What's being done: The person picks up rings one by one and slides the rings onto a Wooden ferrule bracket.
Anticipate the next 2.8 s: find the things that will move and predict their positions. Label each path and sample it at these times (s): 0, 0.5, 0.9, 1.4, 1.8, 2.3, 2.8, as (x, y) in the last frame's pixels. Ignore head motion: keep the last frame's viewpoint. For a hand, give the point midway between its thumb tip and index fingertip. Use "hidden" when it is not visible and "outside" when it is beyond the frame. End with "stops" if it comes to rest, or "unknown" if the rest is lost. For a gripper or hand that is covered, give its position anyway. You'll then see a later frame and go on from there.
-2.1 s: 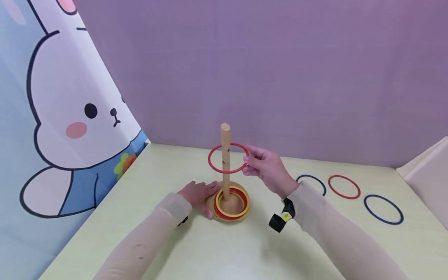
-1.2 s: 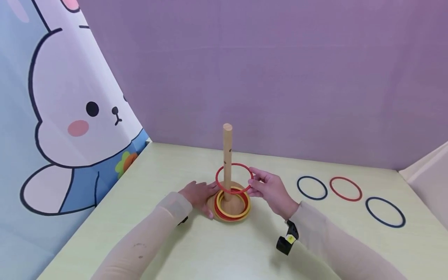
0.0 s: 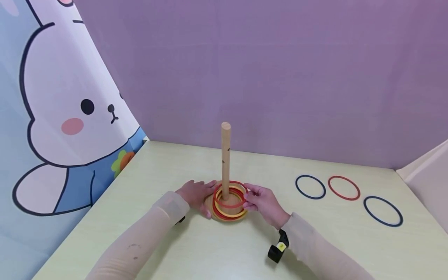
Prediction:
right hand: (242, 191) (242, 194) (243, 195) (249, 196) (279, 188) (300, 188) (303, 194)

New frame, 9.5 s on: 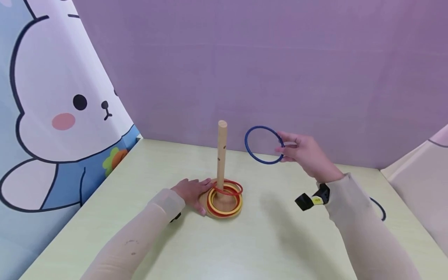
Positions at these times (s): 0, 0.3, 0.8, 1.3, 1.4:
blue plastic ring: (265, 145) (262, 138) (251, 133) (240, 134) (238, 133)
right hand: (277, 142) (275, 135) (264, 129) (254, 130) (252, 129)

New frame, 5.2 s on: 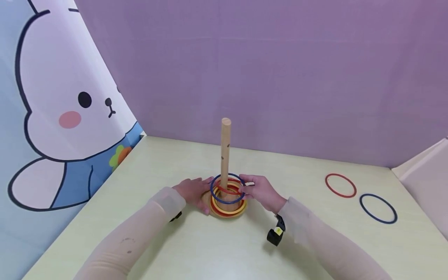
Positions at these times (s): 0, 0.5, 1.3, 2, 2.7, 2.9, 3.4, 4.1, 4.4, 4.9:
red plastic ring: (341, 185) (341, 185) (341, 185) (341, 185) (341, 185) (341, 185) (341, 186) (341, 187) (338, 191) (325, 198)
right hand: (239, 183) (239, 189) (242, 190) (256, 187) (316, 184) (324, 186) (331, 190) (330, 194) (328, 197) (318, 208)

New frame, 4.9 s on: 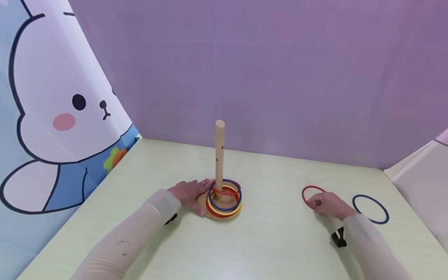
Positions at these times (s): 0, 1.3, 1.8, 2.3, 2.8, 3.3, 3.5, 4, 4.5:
red plastic ring: (317, 198) (308, 206) (308, 206) (307, 203) (307, 200) (306, 201) (305, 203) (306, 203) (303, 208)

